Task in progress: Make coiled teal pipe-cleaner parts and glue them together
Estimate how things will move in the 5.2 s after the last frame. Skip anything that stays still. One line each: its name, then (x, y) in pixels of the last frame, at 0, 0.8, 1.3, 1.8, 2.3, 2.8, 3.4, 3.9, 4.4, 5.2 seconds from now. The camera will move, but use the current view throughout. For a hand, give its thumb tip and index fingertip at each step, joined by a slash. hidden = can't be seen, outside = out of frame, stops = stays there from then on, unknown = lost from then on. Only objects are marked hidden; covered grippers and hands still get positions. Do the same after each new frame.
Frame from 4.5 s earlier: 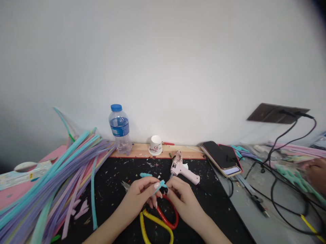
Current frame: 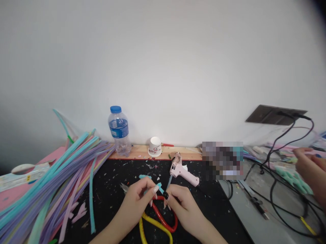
coiled teal pipe cleaner: (160, 188) (158, 196) (157, 196) (157, 211) (159, 200) (160, 202) (160, 202) (157, 211) (160, 202) (162, 203)
left hand: (158, 186)/(157, 196) (160, 193)/(161, 198) (161, 190)/(160, 199) (164, 200)/(161, 212) (164, 193)/(159, 200) (164, 195)/(163, 200) (159, 185)/(163, 200) (164, 195)/(163, 206) (164, 199)/(160, 205) (159, 199)/(156, 211)

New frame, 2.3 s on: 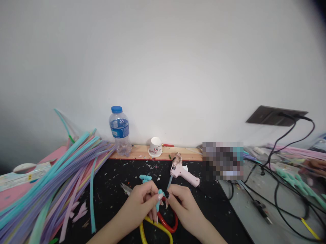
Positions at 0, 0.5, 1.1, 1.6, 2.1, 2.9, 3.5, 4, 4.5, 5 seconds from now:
coiled teal pipe cleaner: (159, 200) (161, 202) (160, 202) (157, 211) (160, 202) (162, 203) (163, 205) (162, 200) (160, 200) (161, 198)
left hand: (164, 194)/(159, 200) (164, 195)/(163, 201) (160, 185)/(163, 200) (164, 195)/(163, 206) (164, 199)/(160, 205) (159, 199)/(156, 211) (165, 197)/(165, 201) (166, 196)/(165, 197) (164, 195)/(163, 194) (163, 193)/(164, 193)
right hand: (166, 192)/(169, 208) (167, 190)/(171, 206) (167, 189)/(168, 206) (164, 192)/(167, 210) (167, 193)/(170, 210) (165, 196)/(167, 209) (166, 189)/(170, 203) (168, 187)/(172, 200) (168, 189)/(171, 202) (169, 186)/(170, 200)

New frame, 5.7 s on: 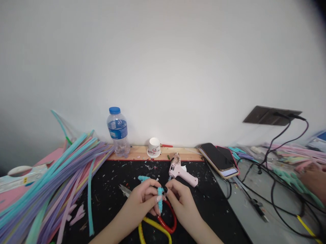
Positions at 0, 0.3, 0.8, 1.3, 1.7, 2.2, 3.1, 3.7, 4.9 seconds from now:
left hand: (163, 196)/(162, 191) (161, 192)/(159, 198) (160, 190)/(157, 199) (162, 193)/(159, 191) (163, 194)/(159, 188) (162, 201)/(156, 192) (162, 196)/(155, 193) (159, 197)/(154, 198) (157, 196)/(156, 201)
right hand: (167, 190)/(166, 198) (167, 193)/(165, 203) (165, 197)/(164, 209) (167, 193)/(163, 200) (167, 194)/(162, 201) (165, 193)/(162, 199) (165, 194)/(161, 192) (163, 197)/(160, 194) (164, 193)/(166, 202)

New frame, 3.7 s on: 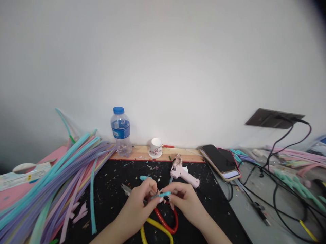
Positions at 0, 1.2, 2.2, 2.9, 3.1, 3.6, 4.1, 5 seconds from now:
coiled teal pipe cleaner: (162, 195) (161, 197) (163, 196) (161, 202) (162, 203) (161, 207) (165, 208) (169, 207)
left hand: (160, 196)/(156, 197) (159, 195)/(157, 201) (161, 197)/(165, 191) (166, 195)/(166, 198) (167, 197)/(167, 201) (164, 194)/(162, 204) (164, 196)/(163, 206) (166, 199)/(165, 207)
right hand: (164, 196)/(161, 193) (165, 193)/(168, 201) (166, 189)/(171, 203) (168, 188)/(170, 200) (166, 191)/(168, 203) (165, 193)/(169, 205) stops

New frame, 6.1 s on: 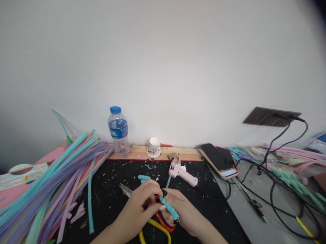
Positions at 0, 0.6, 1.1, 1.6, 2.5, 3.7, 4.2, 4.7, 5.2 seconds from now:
coiled teal pipe cleaner: (169, 208) (162, 194) (166, 193) (162, 188) (162, 188) (158, 190) stops
left hand: (160, 203)/(163, 201) (161, 198)/(159, 203) (161, 197)/(161, 191) (157, 190)/(159, 189) (158, 191)/(159, 191) (156, 190)/(158, 201) (156, 191)/(157, 202) (156, 190)/(158, 201) (156, 190)/(157, 203)
right hand: (165, 192)/(163, 205) (163, 192)/(167, 204) (165, 188)/(168, 189) (163, 189)/(167, 188) (163, 189)/(168, 190) (164, 194)/(157, 198) (164, 196)/(157, 199) (164, 195)/(158, 194) (164, 195)/(158, 198)

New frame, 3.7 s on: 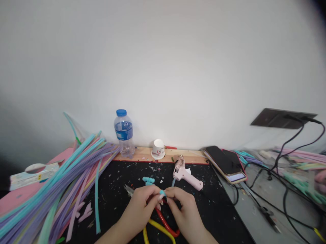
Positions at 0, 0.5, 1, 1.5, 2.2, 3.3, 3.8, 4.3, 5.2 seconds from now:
coiled teal pipe cleaner: (162, 193) (162, 193) (163, 194) (162, 194) (165, 194) (157, 175) (132, 166) (129, 162) (149, 182)
scissors with red and yellow handles: (154, 217) (154, 217) (154, 217) (154, 217) (154, 217) (154, 217) (152, 211) (163, 189) (171, 193)
left hand: (161, 193)/(162, 204) (160, 194)/(162, 205) (160, 193)/(162, 204) (160, 193)/(161, 207) (159, 193)/(166, 194) (150, 178)/(153, 178) (127, 164)/(130, 166) (126, 160)/(125, 162) (148, 173)/(148, 178)
right hand: (168, 197)/(161, 201) (168, 199)/(161, 202) (169, 198)/(163, 197) (169, 199)/(162, 201) (171, 196)/(166, 192) (169, 204)/(165, 188) (169, 228)/(157, 203) (166, 208)/(168, 186) (172, 201)/(173, 197)

